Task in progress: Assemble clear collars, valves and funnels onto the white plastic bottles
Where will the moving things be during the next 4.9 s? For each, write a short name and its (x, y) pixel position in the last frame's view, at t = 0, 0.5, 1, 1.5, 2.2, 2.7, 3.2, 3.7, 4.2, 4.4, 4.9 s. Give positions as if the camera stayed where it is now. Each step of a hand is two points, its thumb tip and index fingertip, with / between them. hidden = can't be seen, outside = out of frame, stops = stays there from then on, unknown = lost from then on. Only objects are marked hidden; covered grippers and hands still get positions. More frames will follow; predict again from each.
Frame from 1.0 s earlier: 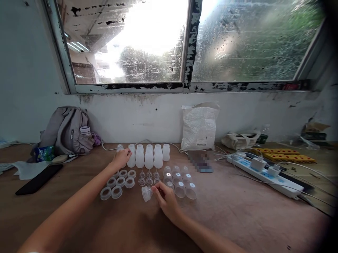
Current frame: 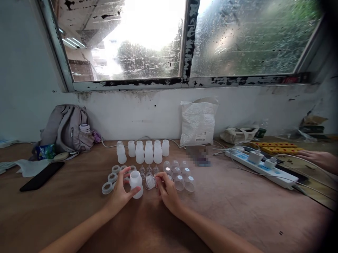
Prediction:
white plastic bottle: (136, 185) (142, 177) (139, 180) (137, 182) (136, 182) (137, 182) (137, 183) (138, 185) (136, 186) (136, 187) (140, 189)
clear collar with valve fitted: (151, 181) (157, 171) (152, 176) (151, 179) (151, 178) (151, 177) (152, 179) (152, 182) (151, 181) (152, 183) (155, 188)
left hand: (137, 185)/(132, 170) (143, 183)/(143, 170) (142, 187)/(144, 175) (141, 189)/(143, 176) (141, 187)/(143, 178) (141, 185)/(143, 180) (141, 188)/(144, 179) (142, 192)/(145, 180) (140, 186)/(145, 184) (142, 188)/(146, 186) (144, 197)/(148, 183)
right hand: (157, 178)/(156, 180) (163, 170)/(162, 170) (158, 173)/(158, 172) (157, 174)/(159, 178) (157, 172)/(158, 176) (157, 172)/(160, 176) (158, 172)/(162, 180) (151, 184)/(151, 178) (152, 189)/(150, 178) (151, 184)/(152, 183) (155, 178)/(158, 189)

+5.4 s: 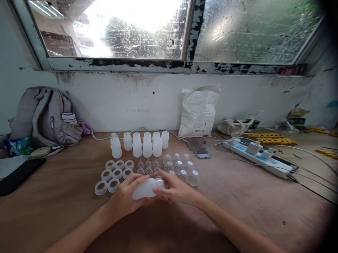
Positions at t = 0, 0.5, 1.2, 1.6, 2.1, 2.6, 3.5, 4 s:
white plastic bottle: (144, 190) (144, 192) (150, 220) (140, 180) (139, 177) (137, 183) (138, 184) (139, 185)
clear collar with valve fitted: (159, 185) (159, 189) (157, 190) (152, 176) (151, 172) (146, 179) (148, 179) (150, 181)
clear dome-shaped cap: hidden (171, 177) (171, 177) (170, 182) (169, 187) (167, 191) (162, 165) (157, 179)
left hand: (147, 198)/(150, 178) (143, 196)/(149, 183) (156, 236)/(163, 221) (145, 187)/(144, 172) (145, 187)/(138, 166) (140, 191)/(138, 176) (143, 190)/(136, 178) (144, 193)/(138, 183)
right hand: (153, 188)/(153, 184) (153, 179)/(158, 194) (149, 193)/(143, 188) (145, 177)/(145, 167) (177, 184)/(168, 179) (168, 171)/(165, 169) (164, 164)/(164, 158) (154, 183)/(151, 175)

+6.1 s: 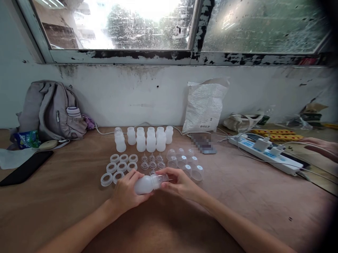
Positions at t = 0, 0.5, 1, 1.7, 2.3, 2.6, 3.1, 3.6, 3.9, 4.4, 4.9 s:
white plastic bottle: (144, 186) (142, 187) (132, 156) (129, 142) stops
clear collar with valve fitted: (156, 182) (155, 185) (142, 144) (129, 132) stops
clear dome-shaped cap: (163, 181) (162, 184) (146, 140) (130, 130) stops
clear collar ring: (132, 167) (132, 167) (132, 167) (132, 167) (132, 167) (132, 168) (141, 177) (143, 174) (149, 179) (147, 178) (151, 179)
clear silicone valve: (153, 174) (153, 174) (153, 174) (153, 174) (153, 174) (153, 174) (153, 175) (150, 180) (149, 178) (149, 180) (151, 181)
left hand: (149, 192)/(143, 179) (147, 191)/(145, 179) (123, 159)/(122, 148) (115, 154)/(115, 155) (125, 160)/(125, 161) (134, 170)/(134, 168) (142, 182)/(141, 180) (143, 180)/(144, 175) (149, 185)/(152, 174) (147, 171)/(147, 174) (150, 179)/(150, 171)
right hand: (161, 185)/(156, 175) (163, 194)/(162, 180) (142, 146)/(142, 135) (130, 135)/(128, 128) (155, 176)/(150, 174) (159, 178)/(155, 176) (154, 179)/(153, 174) (153, 184)/(149, 176) (163, 179)/(154, 171) (154, 182)/(150, 176) (153, 176)/(152, 176)

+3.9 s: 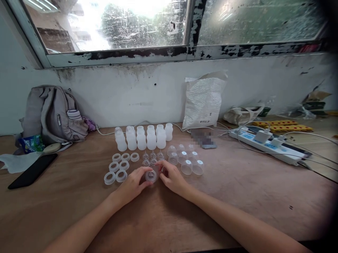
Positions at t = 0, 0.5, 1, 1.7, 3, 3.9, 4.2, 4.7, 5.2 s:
clear collar ring: (151, 176) (149, 175) (152, 176) (151, 178) (151, 178) (151, 183) stops
clear silicone valve: (152, 175) (152, 177) (153, 178) (152, 180) (152, 180) (151, 186) stops
left hand: (151, 181)/(153, 170) (148, 168)/(149, 170) (151, 175)/(151, 168) (152, 177)/(153, 174) (150, 181)/(152, 174) (152, 179)/(151, 180) (152, 178)/(151, 181) (151, 178)/(151, 179) (149, 180)/(150, 178)
right hand: (164, 175)/(155, 167) (156, 178)/(151, 173) (154, 172)/(154, 172) (155, 177)/(153, 175) (157, 181)/(154, 177) (152, 178)/(154, 180) (152, 178)/(154, 181) (152, 178)/(155, 180) (153, 180)/(153, 178)

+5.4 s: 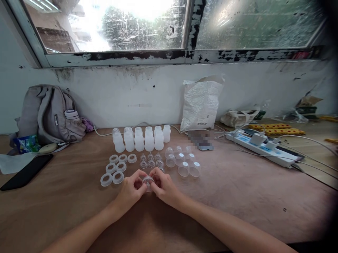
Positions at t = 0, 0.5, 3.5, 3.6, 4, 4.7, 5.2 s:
clear collar ring: (148, 183) (142, 185) hidden (148, 175) (152, 177) (149, 188) (158, 170)
clear silicone valve: (148, 186) (144, 186) hidden (152, 174) (154, 177) (152, 187) (161, 169)
white plastic bottle: (139, 141) (139, 141) (139, 141) (139, 141) (139, 141) (139, 143) (135, 162)

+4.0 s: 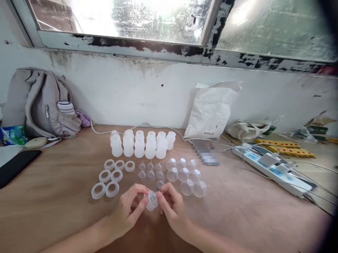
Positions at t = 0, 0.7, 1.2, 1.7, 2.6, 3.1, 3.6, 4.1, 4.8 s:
clear collar ring: (152, 200) (147, 215) (161, 194) (158, 191) (161, 197) (161, 196) (157, 193) (156, 194) (154, 205)
clear silicone valve: (154, 200) (151, 214) (164, 192) (162, 187) (163, 193) (164, 194) (161, 191) (160, 192) (160, 203)
white plastic bottle: (139, 147) (139, 150) (134, 178) (144, 209) (142, 214) (146, 208) (140, 206) (138, 211) (133, 213)
left hand: (144, 201)/(149, 197) (141, 147)/(140, 146) (126, 163)/(128, 161) (157, 186)/(157, 181) (160, 192)/(163, 191) (162, 191)/(165, 191) (156, 182)/(161, 191) (155, 179)/(159, 194) (156, 184)/(163, 211)
right hand: (158, 194)/(162, 200) (154, 209)/(157, 213) (169, 192)/(169, 193) (168, 187)/(165, 184) (165, 188)/(162, 192) (167, 190)/(163, 193) (165, 193)/(162, 193) (163, 190)/(163, 193) (157, 205)/(151, 196)

